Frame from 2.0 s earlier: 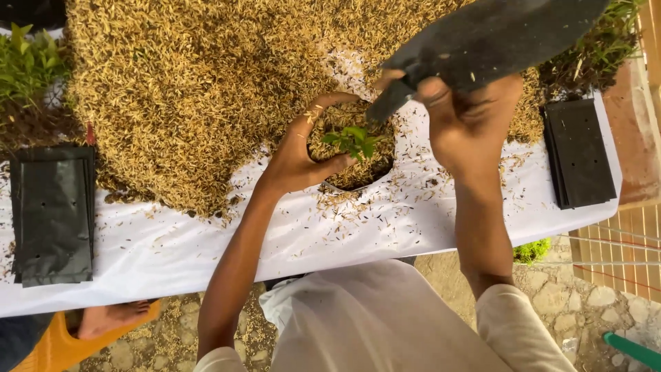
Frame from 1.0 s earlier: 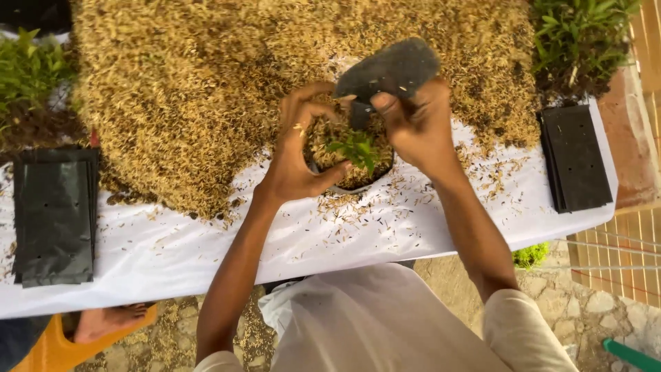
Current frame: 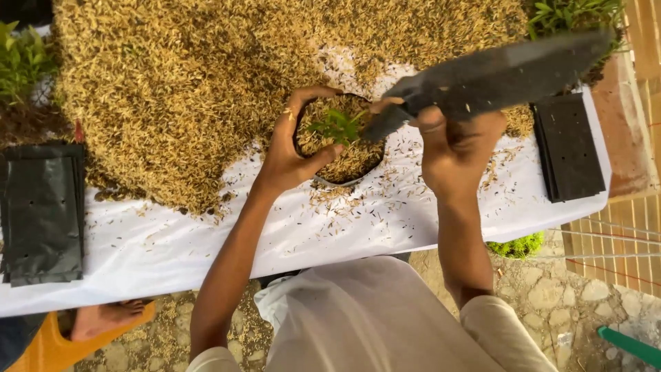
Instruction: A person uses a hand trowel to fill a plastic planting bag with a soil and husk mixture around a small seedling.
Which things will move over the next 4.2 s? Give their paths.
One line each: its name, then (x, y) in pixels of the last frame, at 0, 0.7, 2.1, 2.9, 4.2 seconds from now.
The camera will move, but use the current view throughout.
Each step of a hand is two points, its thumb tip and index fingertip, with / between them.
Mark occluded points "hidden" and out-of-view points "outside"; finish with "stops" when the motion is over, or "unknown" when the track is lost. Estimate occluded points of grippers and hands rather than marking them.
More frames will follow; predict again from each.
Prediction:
black hand trowel: (480, 83) (376, 38) (444, 44) (487, 70) (390, 156)
black planting bag with seedling: (341, 141) (342, 142) (340, 140) (342, 143) (255, 137)
left hand: (344, 148)/(332, 93) (318, 138)/(325, 94) (320, 104)/(329, 102) (341, 99)/(346, 100) (195, 98)/(222, 106)
right hand: (413, 106)/(389, 107) (364, 65)/(359, 87) (422, 66)/(420, 62) (439, 77)/(458, 59) (424, 160)/(392, 150)

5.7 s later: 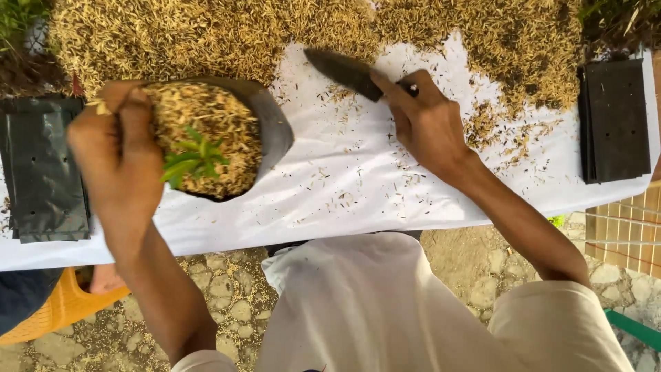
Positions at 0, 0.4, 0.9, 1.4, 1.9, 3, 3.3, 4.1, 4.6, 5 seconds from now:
black hand trowel: (362, 79) (387, 71) (386, 71) (399, 72) (399, 75) (399, 75) (399, 75) (434, 70) (397, 26) (296, 16)
black planting bag with seedling: (215, 138) (281, 135) (304, 123) (304, 125) (304, 125) (304, 125) (304, 125) (309, 126) (318, 119) (316, 102)
left hand: (138, 94)/(161, 139) (225, 98)/(246, 114) (252, 95)/(268, 105) (204, 142)/(227, 152) (313, 249)/(276, 168) (304, 243)/(286, 175) (308, 231)/(273, 170) (318, 172)/(258, 106) (335, 166)/(263, 121) (346, 147)/(260, 103)
right hand: (402, 100)/(380, 70) (412, 90)/(406, 63) (409, 87)/(407, 62) (469, 123)/(450, 107) (429, 214)/(382, 172) (400, 239)/(383, 171) (408, 189)/(417, 136) (473, 85)/(461, 78) (410, 50)/(414, 48) (275, 10)/(284, 14)

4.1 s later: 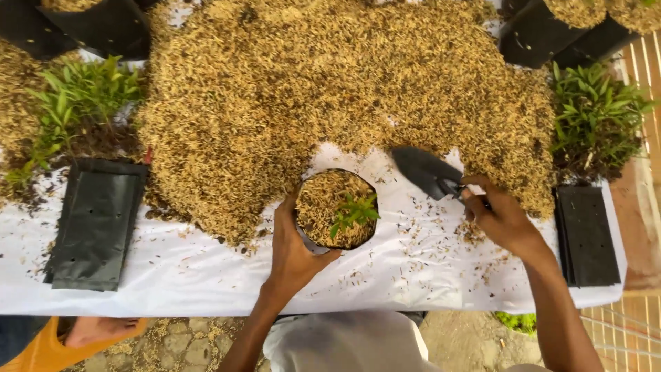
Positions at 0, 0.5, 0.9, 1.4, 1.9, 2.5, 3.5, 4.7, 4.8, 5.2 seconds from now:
black hand trowel: (439, 179) (412, 145) (334, 125) (356, 102) (421, 159) (409, 175) (455, 231) (379, 111) (402, 124) (419, 156)
black planting bag with seedling: (336, 211) (345, 207) (346, 195) (354, 195) (351, 195) (350, 196) (353, 187) stops
left hand: (337, 250)/(295, 190) (353, 246)/(300, 203) (365, 232)/(301, 190) (353, 189)/(353, 184) (346, 190)/(345, 187) (314, 191)/(317, 150) (351, 154)/(368, 138) (351, 186)/(353, 179) (358, 193)/(354, 158) (333, 193)/(339, 142)
right hand: (470, 194)/(460, 186) (421, 162)/(424, 159) (320, 121)/(324, 121) (390, 105)/(381, 102) (471, 168)/(457, 155) (446, 201)/(440, 184) (508, 240)/(491, 238) (417, 126)/(407, 118) (439, 141)/(429, 130) (467, 186)/(457, 167)

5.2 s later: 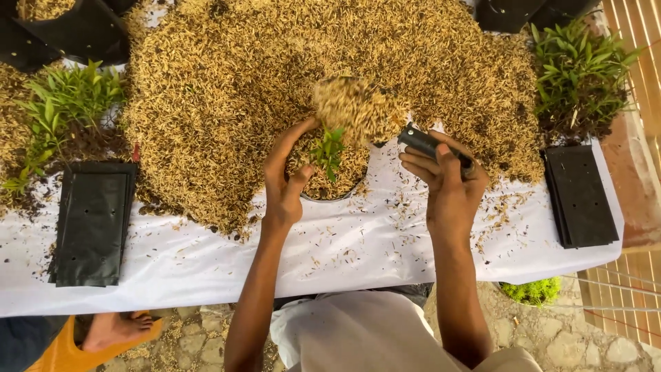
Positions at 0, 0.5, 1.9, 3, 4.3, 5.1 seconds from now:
black hand trowel: (390, 124) (389, 119) (372, 150) (339, 118) (403, 189) (462, 177)
left hand: (308, 167)/(311, 118) (306, 153)/(298, 126) (311, 149)/(311, 121) (270, 177)/(276, 141) (326, 164)/(330, 160) (314, 168)/(297, 123)
right hand: (441, 148)/(430, 133) (432, 157)/(426, 139) (406, 190)/(408, 171) (393, 104)/(377, 98) (458, 191)/(447, 190) (501, 201)/(489, 194)

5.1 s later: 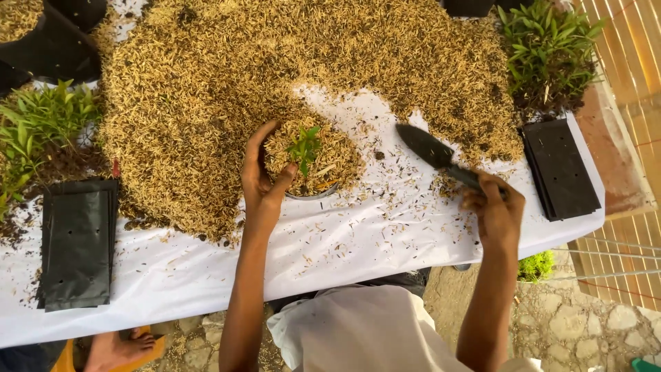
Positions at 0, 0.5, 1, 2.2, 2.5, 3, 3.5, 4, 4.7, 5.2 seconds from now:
black hand trowel: (444, 159) (396, 92) (384, 116) (345, 39) (402, 36) (410, 40) (375, 29) (335, 31) (287, 47) (276, 60)
black planting bag with seedling: (307, 159) (304, 161) (317, 144) (315, 148) (315, 148) (317, 146) (321, 145) (322, 147) (315, 148) (314, 152)
left hand: (295, 163)/(274, 120) (315, 201)/(267, 123) (355, 170)/(277, 143) (304, 12)/outside (270, 49)/(268, 18) (314, 137)/(309, 125) (285, 118)/(295, 83) (301, 132)/(298, 102) (299, 139)/(305, 105) (292, 149)/(295, 106)
right hand: (484, 178)/(472, 173) (425, 94)/(418, 94) (436, 146)/(427, 134) (346, 81)/(349, 19) (351, 51)/(356, 32) (372, 50)/(370, 36) (355, 32)/(342, 30) (319, 35)/(309, 33) (271, 69)/(267, 70) (262, 77)/(264, 79)

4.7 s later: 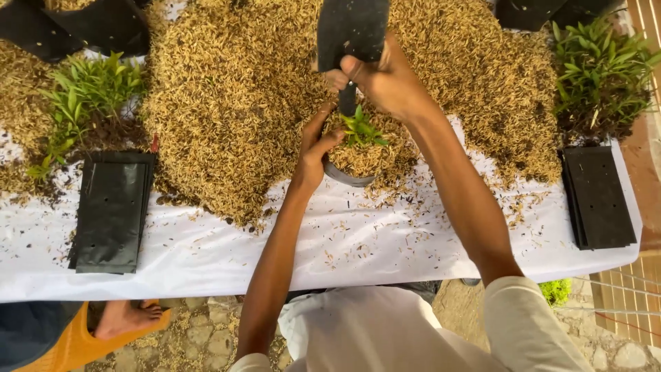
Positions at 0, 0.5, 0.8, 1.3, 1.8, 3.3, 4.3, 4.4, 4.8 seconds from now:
black hand trowel: (351, 43) (339, 56) (362, 54) (379, 55) (407, 67) (418, 137) (308, 60) (313, 64) (364, 60)
left hand: (342, 136)/(350, 102) (333, 145)/(340, 103) (339, 153)/(345, 103) (318, 123)/(323, 99) (368, 155)/(359, 104) (346, 158)/(327, 103) (336, 148)/(326, 108) stops
right hand: (333, 64)/(325, 64) (324, 71)/(321, 73) (345, 72)/(346, 60) (364, 72)/(349, 72) (391, 81)/(388, 74) (399, 152)/(393, 134) (289, 45)/(302, 68) (307, 78)/(306, 74) (359, 27)/(375, 58)

